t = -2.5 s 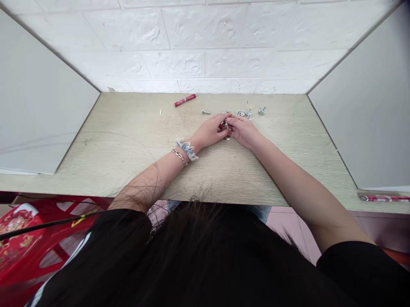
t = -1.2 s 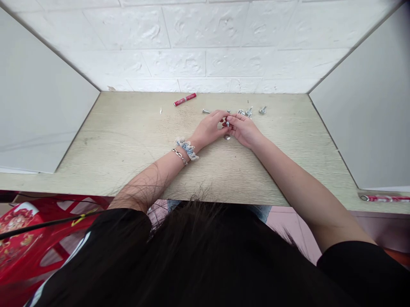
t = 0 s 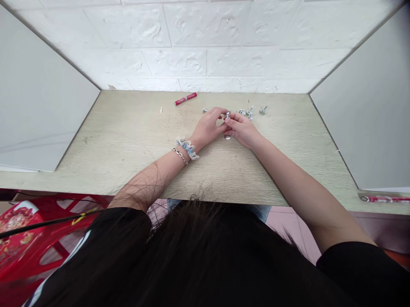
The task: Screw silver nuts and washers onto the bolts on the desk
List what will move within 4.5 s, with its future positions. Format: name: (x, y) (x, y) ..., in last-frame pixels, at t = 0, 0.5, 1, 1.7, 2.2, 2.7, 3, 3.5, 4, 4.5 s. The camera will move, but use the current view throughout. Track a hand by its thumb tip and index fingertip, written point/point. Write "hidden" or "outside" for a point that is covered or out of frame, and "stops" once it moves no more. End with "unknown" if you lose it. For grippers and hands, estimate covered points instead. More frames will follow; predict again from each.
right hand: (219, 118)/(226, 120) (216, 122)/(222, 124) (221, 118)/(221, 120) (220, 119)/(232, 117) (220, 118)/(230, 117) (222, 116)/(232, 117) (222, 115)/(231, 117) (221, 117)/(231, 117) (228, 116)/(232, 116) (225, 119)/(233, 115)

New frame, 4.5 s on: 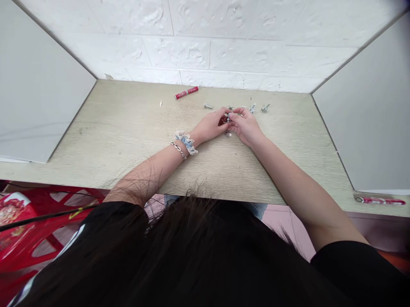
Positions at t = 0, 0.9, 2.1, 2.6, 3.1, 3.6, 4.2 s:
right hand: (227, 115)/(234, 112) (223, 114)/(233, 111) (228, 110)/(232, 111) (229, 113)/(232, 111) (223, 116)/(228, 113) (225, 116)/(228, 113) (229, 104)/(230, 111)

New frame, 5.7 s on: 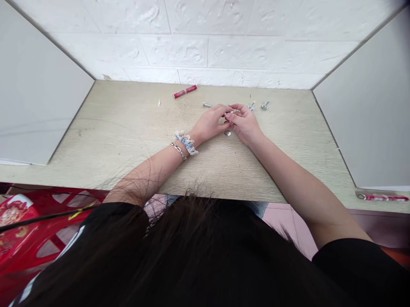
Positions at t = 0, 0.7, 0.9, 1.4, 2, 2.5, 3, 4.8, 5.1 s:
silver bolt with nut and washer: (229, 118) (230, 118) (229, 114) (229, 112) (216, 98) (217, 100) (218, 100) (205, 91) (208, 94)
left hand: (228, 122)/(233, 114) (226, 122)/(233, 115) (226, 119)/(232, 109) (229, 117)/(230, 107) (224, 102)/(215, 93) (223, 103)/(218, 95) (225, 103)/(217, 95) (210, 95)/(204, 83) (213, 98)/(209, 86)
right hand: (222, 111)/(230, 108) (227, 103)/(229, 108) (225, 105)/(228, 111) (228, 103)/(224, 112) (222, 123)/(220, 112) (234, 116)/(229, 106) (237, 111)/(237, 99) (194, 118)/(190, 105) unknown

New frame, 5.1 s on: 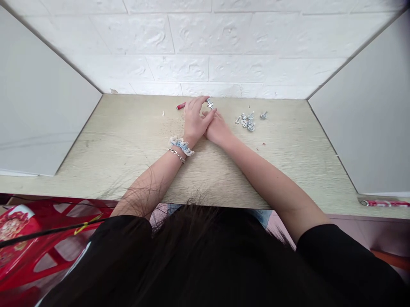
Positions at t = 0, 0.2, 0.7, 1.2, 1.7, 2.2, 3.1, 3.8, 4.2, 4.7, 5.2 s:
silver bolt with nut and washer: (210, 105) (208, 103) (197, 97) (197, 102) (198, 106) (199, 111) (228, 125) (224, 119) (222, 116) (227, 122) (227, 122)
small silver nut: hidden hidden hidden hidden hidden hidden (241, 116) (231, 124) (226, 129) hidden hidden
left hand: (215, 108)/(210, 98) (212, 108)/(208, 97) (201, 100)/(195, 94) (206, 103)/(207, 112) (210, 107)/(210, 116) (204, 108)/(203, 111) (229, 118)/(231, 128) (220, 112)/(220, 119) (226, 117)/(224, 118) (229, 118)/(228, 124) (229, 119)/(229, 126)

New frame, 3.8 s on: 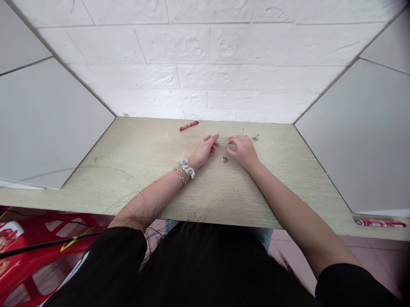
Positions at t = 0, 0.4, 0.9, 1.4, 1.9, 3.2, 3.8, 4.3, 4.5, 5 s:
left hand: (218, 133)/(218, 140) (223, 138)/(222, 139) (226, 138)/(225, 144) (226, 140)/(226, 146) (225, 141)/(226, 145) (228, 140)/(228, 148) stops
right hand: (227, 146)/(226, 146) (223, 151)/(223, 151) (222, 144)/(217, 138) (222, 145)/(223, 142) (224, 144)/(221, 143) stops

